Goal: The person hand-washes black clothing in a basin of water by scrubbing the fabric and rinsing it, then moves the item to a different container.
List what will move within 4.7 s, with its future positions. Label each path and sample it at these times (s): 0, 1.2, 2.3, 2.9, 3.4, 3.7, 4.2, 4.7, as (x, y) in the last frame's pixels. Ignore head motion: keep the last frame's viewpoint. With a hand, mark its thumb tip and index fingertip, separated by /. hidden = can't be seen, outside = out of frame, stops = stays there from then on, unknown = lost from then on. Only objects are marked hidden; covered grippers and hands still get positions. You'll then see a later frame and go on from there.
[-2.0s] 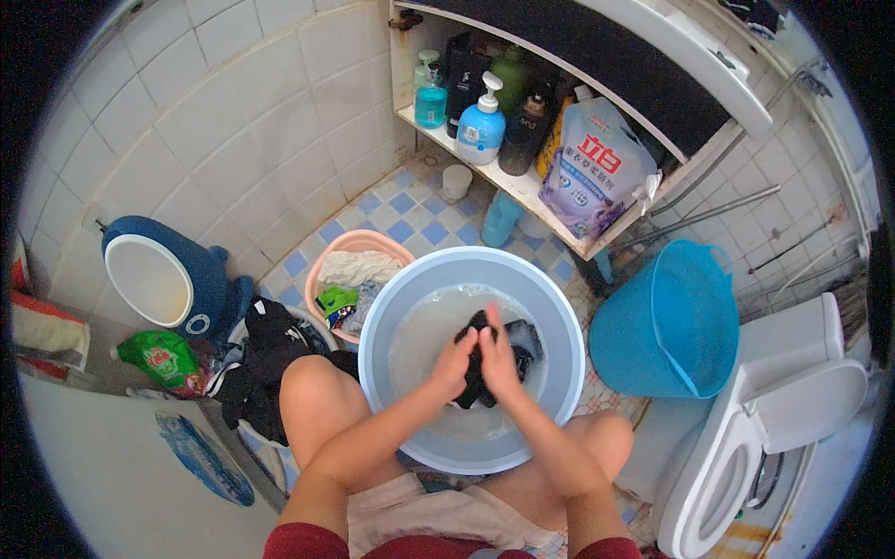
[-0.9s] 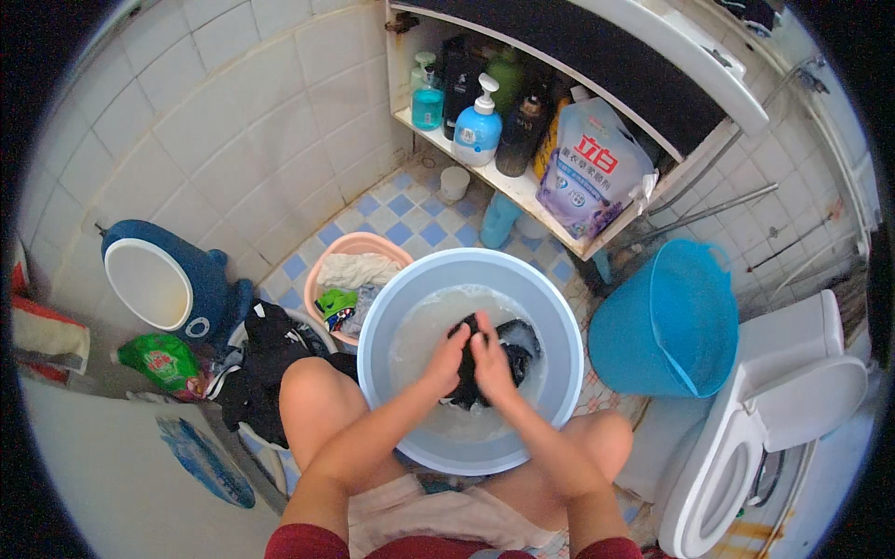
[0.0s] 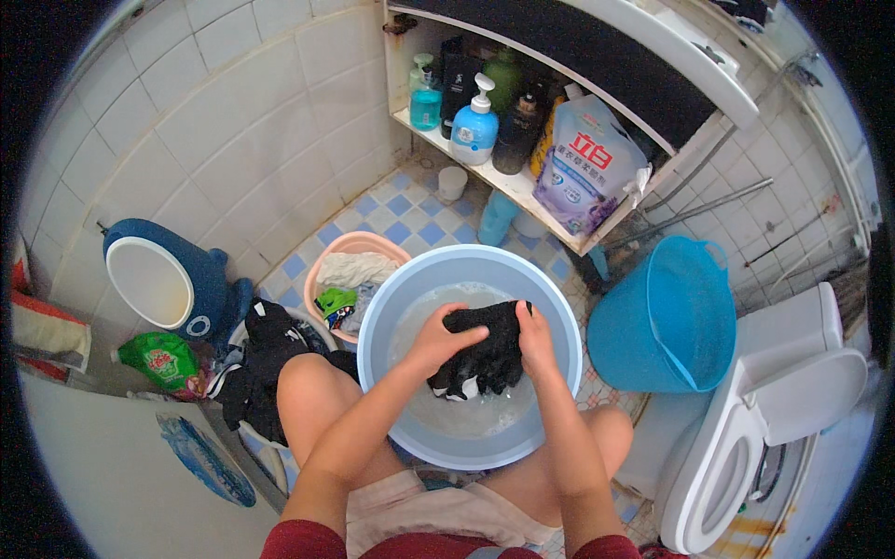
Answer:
left hand: (474, 325)/(465, 309) (452, 313)/(459, 310) (448, 314)/(456, 311) (461, 325)/(471, 321) (454, 319)/(453, 310) (473, 338)/(466, 313) (471, 353)/(472, 305) (474, 338)/(474, 329)
right hand: (523, 301)/(508, 305) (458, 347)/(462, 317) (458, 345)/(459, 316) (489, 323)/(489, 307) (517, 305)/(513, 308) (527, 299)/(511, 312) (507, 327)/(501, 324) (522, 304)/(518, 311)

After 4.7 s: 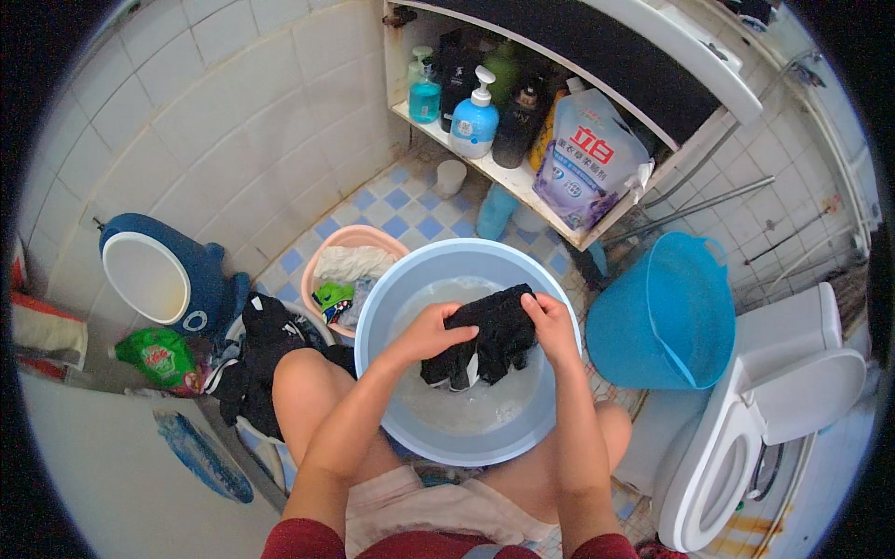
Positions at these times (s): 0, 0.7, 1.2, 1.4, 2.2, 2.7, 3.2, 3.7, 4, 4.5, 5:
black garment with white trim: (487, 335) (477, 358) (468, 358) (480, 357) (478, 353) (474, 341) (448, 340) (461, 351) (486, 346) (465, 373) (466, 369)
left hand: (472, 333)/(472, 325) (471, 328)/(478, 316) (462, 325)/(471, 313) (473, 333)/(483, 323) (470, 334)/(468, 319) (452, 323)/(453, 307) (425, 322)/(422, 295) (442, 322)/(443, 318) (479, 340)/(479, 319) (461, 324)/(461, 312) (471, 335)/(471, 322)
right hand: (520, 299)/(517, 307) (482, 318)/(487, 293) (471, 327)/(476, 299) (498, 307)/(488, 300) (488, 310)/(479, 298) (521, 295)/(514, 294) (488, 333)/(486, 329) (485, 342)/(491, 332) (487, 320)/(492, 300) (465, 335)/(467, 310) (474, 326)/(473, 308)

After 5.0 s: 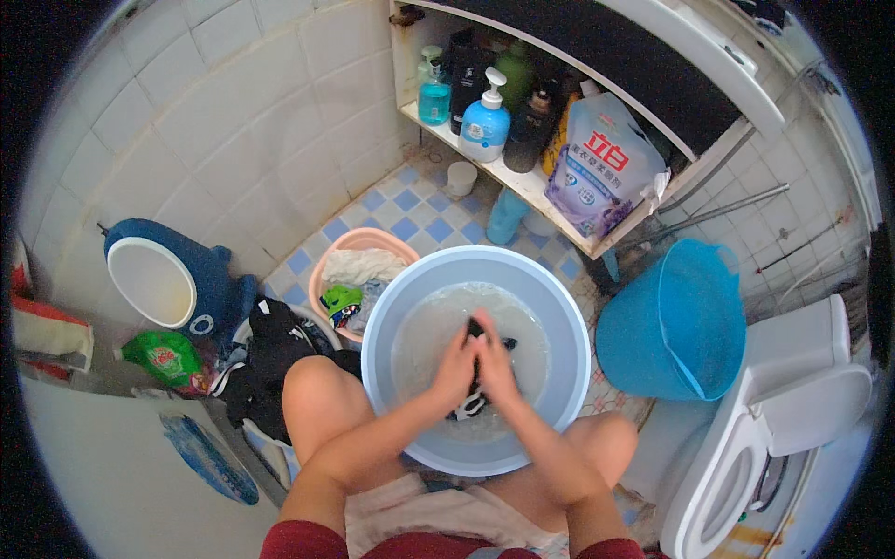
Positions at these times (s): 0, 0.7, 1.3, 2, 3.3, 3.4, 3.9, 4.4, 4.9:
black garment with white trim: (474, 377) (486, 373) (470, 384) (473, 377) (491, 365) (488, 367) (465, 352) (469, 354) (484, 370)
left hand: (480, 343)/(481, 329) (486, 350)/(490, 335) (469, 333)/(469, 318) (478, 337)/(485, 325) (487, 360)/(476, 339) (480, 360)/(470, 342) (458, 330)/(453, 331) (465, 319)/(463, 306) (474, 331)/(479, 329)
right hand: (483, 335)/(482, 315) (500, 326)/(496, 310) (471, 345)/(468, 321) (485, 337)/(485, 314) (502, 323)/(504, 330) (493, 334)/(498, 334) (501, 358)/(506, 344) (474, 350)/(485, 309) (485, 335)/(492, 312)

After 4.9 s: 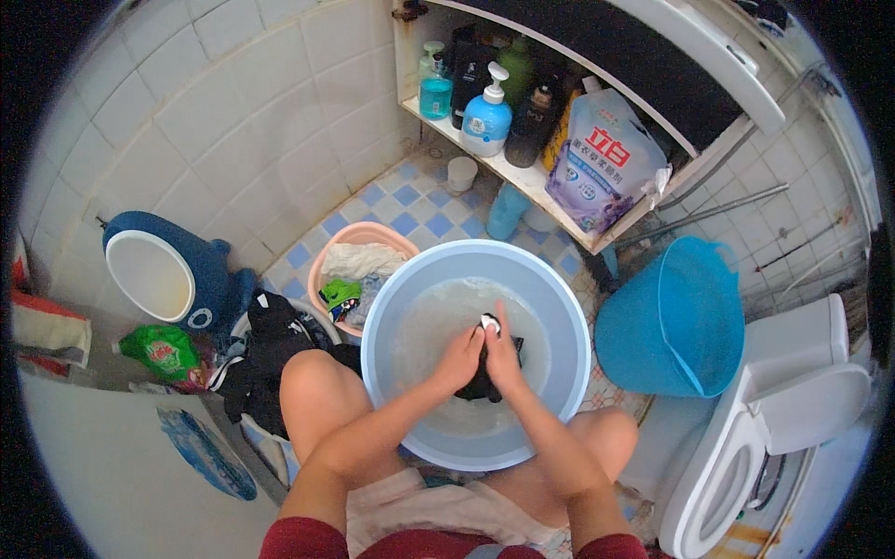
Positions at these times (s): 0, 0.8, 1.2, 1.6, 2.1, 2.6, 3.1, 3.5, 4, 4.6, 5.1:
black garment with white trim: (482, 365) (481, 370) (460, 379) (461, 376) (502, 349) (487, 337) (492, 353) (480, 358) (465, 350) (469, 364) (465, 359)
left hand: (472, 325)/(477, 324) (479, 329)/(484, 331) (469, 320)/(478, 320) (465, 320)/(474, 320) (489, 364)/(479, 335) (471, 334)/(460, 317) (491, 340)/(489, 323) (479, 332)/(482, 321) (469, 319)/(476, 313) stops
right hand: (483, 330)/(490, 307) (489, 326)/(491, 303) (472, 340)/(472, 312) (471, 338)/(471, 313) (537, 303)/(524, 312) (515, 311)/(521, 313) (500, 323)/(504, 300) (488, 331)/(489, 310) (475, 341)/(482, 310) (484, 331)/(486, 306) (470, 342)/(474, 310)

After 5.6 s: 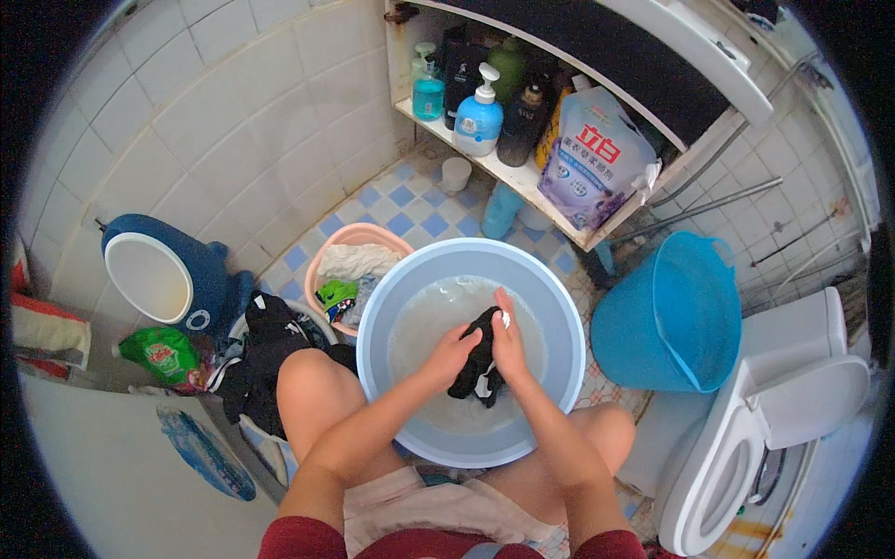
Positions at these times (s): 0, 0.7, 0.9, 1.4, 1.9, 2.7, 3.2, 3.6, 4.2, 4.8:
black garment with white trim: (478, 358) (474, 356) (473, 338) (481, 343) (486, 347) (478, 363) (496, 331) (474, 362) (479, 356) (500, 336)
left hand: (476, 330)/(484, 328) (472, 326)/(482, 324) (450, 309)/(455, 300) (473, 342)/(452, 294) (437, 319)/(442, 312) (447, 356)/(448, 353) (441, 303)/(436, 274) (466, 356)/(463, 342) (465, 344)/(470, 326) (496, 359)/(488, 318)
right hand: (487, 319)/(491, 297) (493, 317)/(498, 298) (496, 321)/(519, 295) (500, 351)/(499, 325) (534, 332)/(532, 314) (515, 348)/(509, 338) (569, 318)/(575, 301) (495, 356)/(485, 339) (495, 341)/(497, 308) (527, 325)/(527, 307)

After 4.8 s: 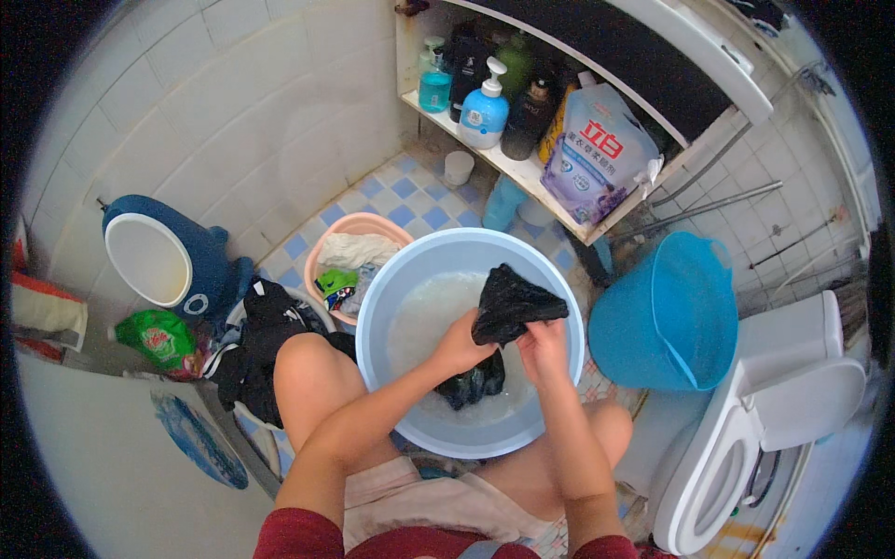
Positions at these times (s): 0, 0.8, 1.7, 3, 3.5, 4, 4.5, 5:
black garment with white trim: (501, 324) (476, 323) (476, 324) (468, 347) (470, 354) (472, 323) (467, 350) (477, 347)
left hand: (496, 348)/(488, 307) (481, 334)/(486, 297) (479, 336)/(471, 284) (469, 374)/(467, 334) (465, 373)/(465, 340) (462, 349)/(461, 319) (468, 377)/(468, 340) (471, 364)/(468, 339)
right hand: (528, 313)/(529, 295) (468, 331)/(485, 300) (466, 358)/(493, 289) (477, 355)/(458, 325) (478, 358)/(475, 338) (479, 350)/(483, 303) (479, 360)/(469, 329) (492, 356)/(491, 340)

